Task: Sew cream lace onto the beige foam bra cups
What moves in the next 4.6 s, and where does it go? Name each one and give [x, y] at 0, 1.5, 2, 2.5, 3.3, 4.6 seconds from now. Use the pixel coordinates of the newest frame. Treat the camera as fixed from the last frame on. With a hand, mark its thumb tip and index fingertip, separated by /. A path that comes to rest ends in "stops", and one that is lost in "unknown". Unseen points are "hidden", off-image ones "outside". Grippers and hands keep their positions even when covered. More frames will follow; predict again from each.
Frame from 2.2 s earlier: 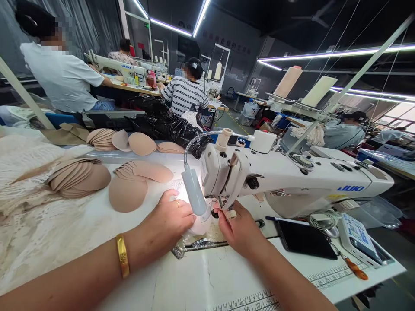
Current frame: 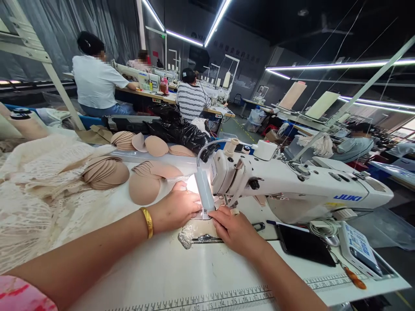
cream lace piece: [195, 206] [112, 230] [112, 230] [112, 230] [112, 230] [164, 235]

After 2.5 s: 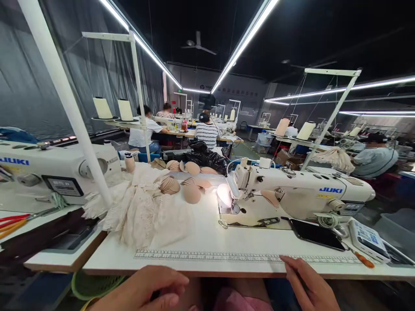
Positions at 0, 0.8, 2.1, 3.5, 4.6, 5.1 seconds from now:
cream lace piece: [172, 221] [172, 221] [211, 217] [203, 239] [199, 240] [206, 245]
beige foam bra cup: [202, 183] [202, 183] hidden hidden [200, 182] [205, 198]
left hand: [172, 298]/[183, 283] [194, 213]/[197, 216] [225, 211]/[214, 215] [202, 215]/[194, 222] [204, 179]/[204, 181] unknown
right hand: [281, 270]/[274, 259] [258, 238]/[255, 245] [251, 225]/[251, 222] [224, 239]/[231, 243] [233, 208]/[234, 217] [235, 204]/[234, 215]

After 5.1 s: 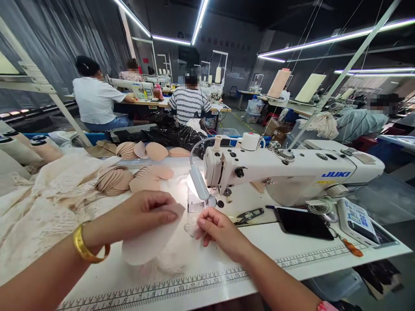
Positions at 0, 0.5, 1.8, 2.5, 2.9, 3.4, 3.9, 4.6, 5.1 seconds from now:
cream lace piece: [174, 251] [169, 257] [200, 216] [202, 217] [201, 213] [198, 202] [195, 196] [184, 185] [158, 253]
beige foam bra cup: [165, 198] [168, 241] [198, 215] [199, 215] [197, 205] [194, 198] [191, 192] [183, 185] [171, 252]
right hand: [198, 217]/[201, 225] [193, 236]/[195, 236] [220, 214]/[209, 217] [219, 217]/[211, 218] [217, 214]/[208, 212] [219, 215]/[209, 213] [218, 215]/[209, 214] [215, 214]/[208, 216] [177, 258]/[186, 228]

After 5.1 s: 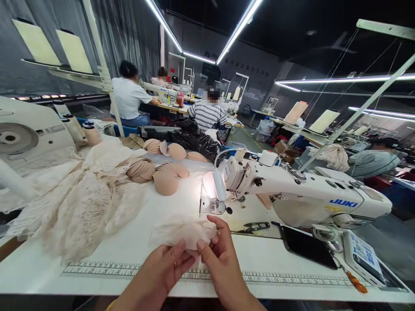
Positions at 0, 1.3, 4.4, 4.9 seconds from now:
cream lace piece: [182, 235] [185, 242] [215, 232] [216, 225]
beige foam bra cup: [192, 237] [199, 246] [212, 204] [212, 191]
left hand: [190, 246]/[197, 249] [192, 225]/[197, 220] unknown
right hand: [198, 241]/[203, 221] [209, 244]/[217, 221] [231, 217]/[221, 220] [235, 210]/[227, 206]

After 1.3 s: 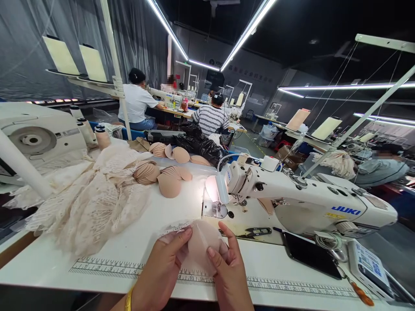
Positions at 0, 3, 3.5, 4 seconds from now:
cream lace piece: [188, 242] [217, 235] [218, 227] [219, 226]
beige foam bra cup: [201, 246] [214, 206] [214, 194] [214, 192]
right hand: [211, 245]/[219, 223] [233, 221]/[223, 223] [237, 213]/[229, 210] [237, 211]/[230, 208]

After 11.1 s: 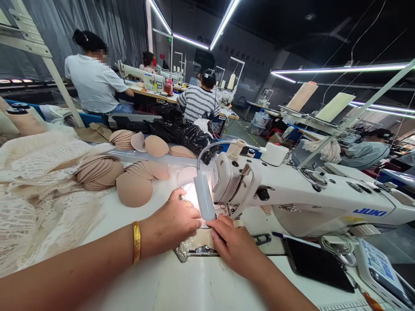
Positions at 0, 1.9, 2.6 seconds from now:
cream lace piece: [191, 226] [157, 206] [171, 240]
beige foam bra cup: [191, 195] [175, 204] [179, 229]
left hand: [192, 222]/[192, 230] [183, 221]/[185, 234] [153, 268]/[156, 279]
right hand: [216, 232]/[207, 231] [214, 230]/[206, 225] [194, 244]/[179, 233]

